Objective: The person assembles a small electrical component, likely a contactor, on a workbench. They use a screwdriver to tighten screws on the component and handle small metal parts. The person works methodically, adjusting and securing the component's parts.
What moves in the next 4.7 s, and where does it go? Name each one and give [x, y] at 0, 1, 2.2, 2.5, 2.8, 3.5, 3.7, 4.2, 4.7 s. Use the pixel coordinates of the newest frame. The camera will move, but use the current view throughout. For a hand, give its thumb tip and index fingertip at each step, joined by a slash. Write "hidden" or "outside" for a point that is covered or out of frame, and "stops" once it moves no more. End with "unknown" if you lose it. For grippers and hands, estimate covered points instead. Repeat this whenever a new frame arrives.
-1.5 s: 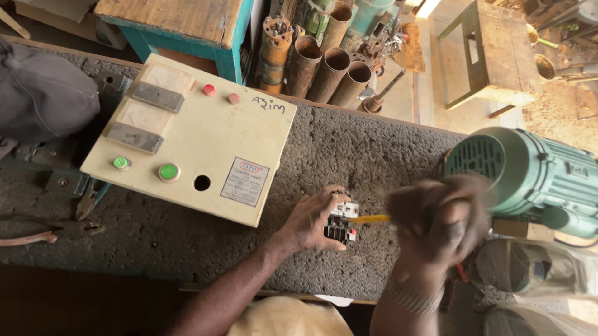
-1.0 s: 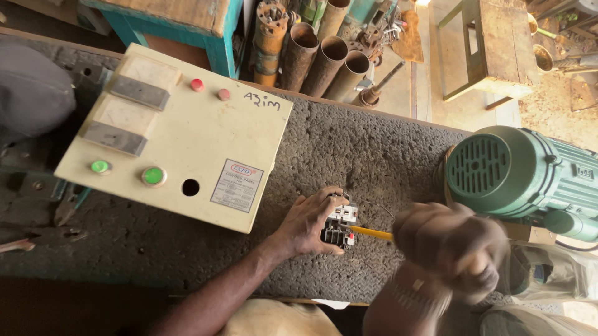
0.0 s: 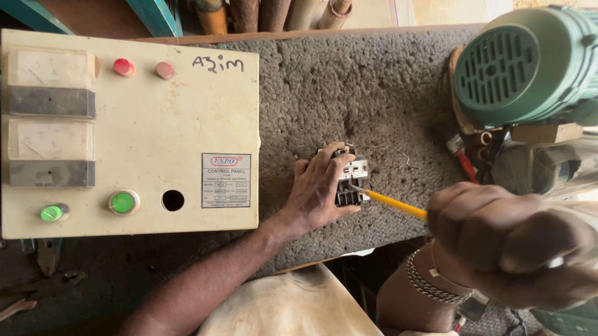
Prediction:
screwdriver with green handle and yellow shaft: [430, 216] [429, 201] [551, 184] [526, 173] [519, 180] [494, 189] [480, 191] [483, 191] [499, 199]
black and white contactor with red button: [349, 179] [348, 178] [371, 171] [363, 170] stops
small bent metal wire: [407, 161] [407, 161] [407, 161] [407, 161] [389, 159] [368, 185] [368, 181] [374, 181] [377, 180]
left hand: [356, 213]/[350, 156] [357, 213]/[350, 154] [362, 206]/[380, 145] [421, 194]/[401, 169] [407, 182]/[403, 178] [356, 205]/[345, 201] [356, 202]/[351, 202] [354, 202]/[356, 199] [359, 200]/[356, 202]
right hand: outside/[508, 262] [582, 234]/[504, 221] outside outside/[568, 151] outside/[554, 157] [557, 196]/[505, 168] [539, 205]/[492, 171] [539, 210]/[493, 173] [561, 221]/[510, 177]

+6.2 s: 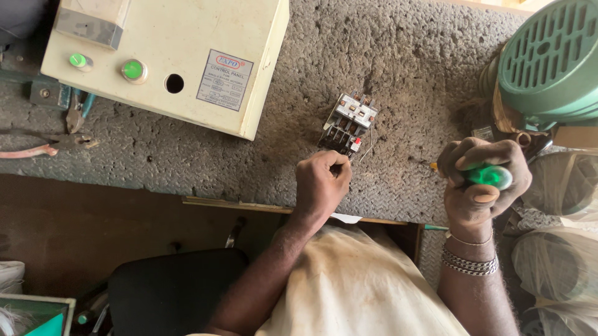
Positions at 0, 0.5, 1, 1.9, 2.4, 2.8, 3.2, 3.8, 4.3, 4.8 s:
screwdriver with green handle and yellow shaft: [453, 170] [455, 170] [459, 168] [461, 172] [438, 162] [420, 150] stops
small bent metal wire: [368, 149] [367, 149] [372, 148] [373, 160] [360, 152] [355, 154] [356, 153] [356, 152] [357, 152] [361, 151]
left hand: [346, 162]/[344, 165] [344, 160]/[341, 163] [349, 162]/[345, 162] [373, 168]/[377, 166] [338, 165]/[339, 164] [339, 164]/[337, 166] [340, 167]/[337, 166] stops
right hand: [491, 202]/[467, 163] [487, 205]/[465, 163] [491, 202]/[470, 161] [490, 207]/[470, 167] [366, 128]/[368, 113] [360, 122]/[363, 113] stops

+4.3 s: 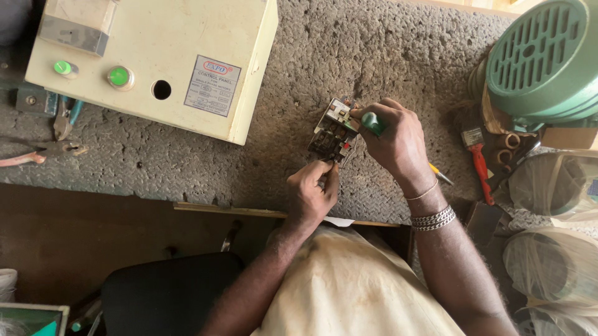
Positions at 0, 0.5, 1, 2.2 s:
screwdriver with green handle and yellow shaft: [409, 151] [407, 152] [502, 191] [400, 185]
right hand: [352, 123]/[356, 115] [353, 127]/[354, 118] [526, 184]/[515, 139] [552, 234]/[451, 185]

